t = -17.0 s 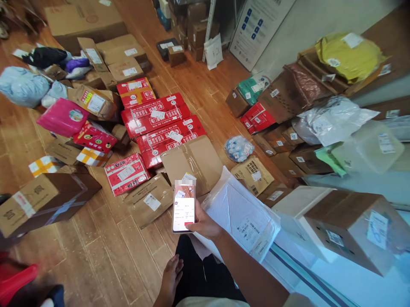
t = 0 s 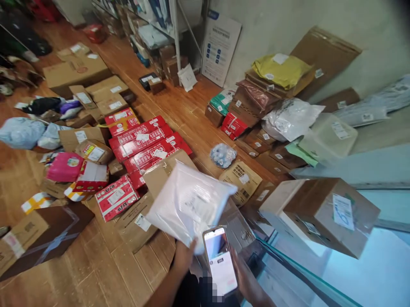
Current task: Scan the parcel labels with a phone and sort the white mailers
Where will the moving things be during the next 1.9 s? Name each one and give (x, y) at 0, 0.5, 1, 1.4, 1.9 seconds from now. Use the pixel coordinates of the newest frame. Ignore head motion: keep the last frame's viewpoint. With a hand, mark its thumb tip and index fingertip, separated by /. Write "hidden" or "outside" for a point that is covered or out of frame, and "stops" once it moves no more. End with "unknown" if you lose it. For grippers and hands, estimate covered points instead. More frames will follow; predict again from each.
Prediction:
smartphone: (220, 260) (180, 236) (163, 216) stops
large white padded mailer: (191, 203) (201, 221) (210, 238) stops
right hand: (233, 249)/(216, 240) (186, 223)/(178, 224) (168, 206)/(164, 208) stops

